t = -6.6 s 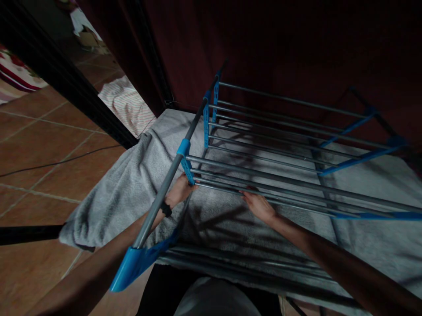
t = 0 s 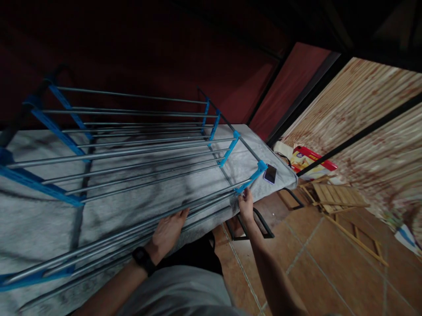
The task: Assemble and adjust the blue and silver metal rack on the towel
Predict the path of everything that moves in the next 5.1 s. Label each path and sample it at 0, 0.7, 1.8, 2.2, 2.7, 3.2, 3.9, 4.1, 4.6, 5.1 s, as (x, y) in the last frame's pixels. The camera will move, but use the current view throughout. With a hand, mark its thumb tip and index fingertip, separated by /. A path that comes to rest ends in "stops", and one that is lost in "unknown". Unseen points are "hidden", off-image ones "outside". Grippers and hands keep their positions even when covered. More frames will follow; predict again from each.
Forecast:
blue and silver metal rack: (148, 167) (152, 163) (155, 161) (158, 160) (163, 159) (161, 159) (157, 162) stops
left hand: (175, 221)/(190, 209) (180, 216)/(190, 211) (206, 208)/(204, 208) (236, 192)/(237, 189) (241, 191)/(240, 186) (241, 191)/(240, 188) (232, 186)/(233, 178) (232, 184)/(237, 183) (242, 186)/(246, 182) (242, 186)/(245, 185)

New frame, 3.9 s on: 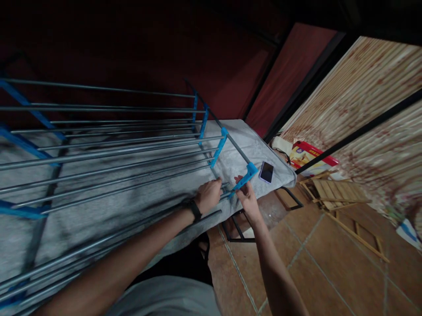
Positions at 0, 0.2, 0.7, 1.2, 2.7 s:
blue and silver metal rack: (129, 167) (126, 168) (128, 166) (128, 165) (131, 183)
left hand: (220, 190)/(222, 181) (220, 188)/(227, 186) (231, 190)/(235, 185) (231, 190)/(235, 188) outside

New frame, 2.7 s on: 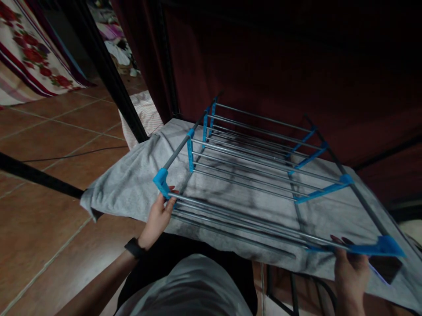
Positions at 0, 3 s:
blue and silver metal rack: (254, 180) (253, 169)
left hand: (176, 198)/(175, 191) (132, 170)/(135, 165)
right hand: (334, 242)/(340, 241) (418, 255)/outside

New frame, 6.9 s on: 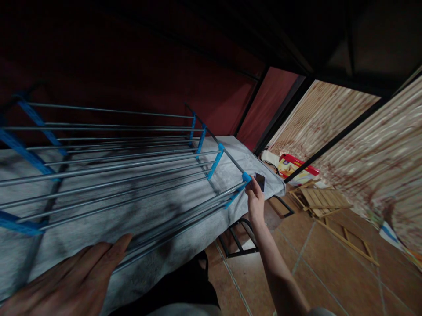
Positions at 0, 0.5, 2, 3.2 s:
blue and silver metal rack: (135, 174) (136, 183) (130, 196) (131, 193)
right hand: (248, 192)/(250, 176) (246, 192)/(253, 177) (154, 245)/(128, 237) (95, 264)/(55, 267)

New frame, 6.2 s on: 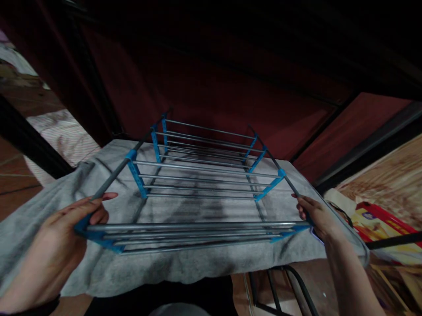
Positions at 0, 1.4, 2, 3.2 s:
blue and silver metal rack: (206, 184) (212, 192) stops
left hand: (103, 200)/(111, 195) (89, 227)/(112, 228) (115, 262)/(123, 249) (129, 253)/(127, 253)

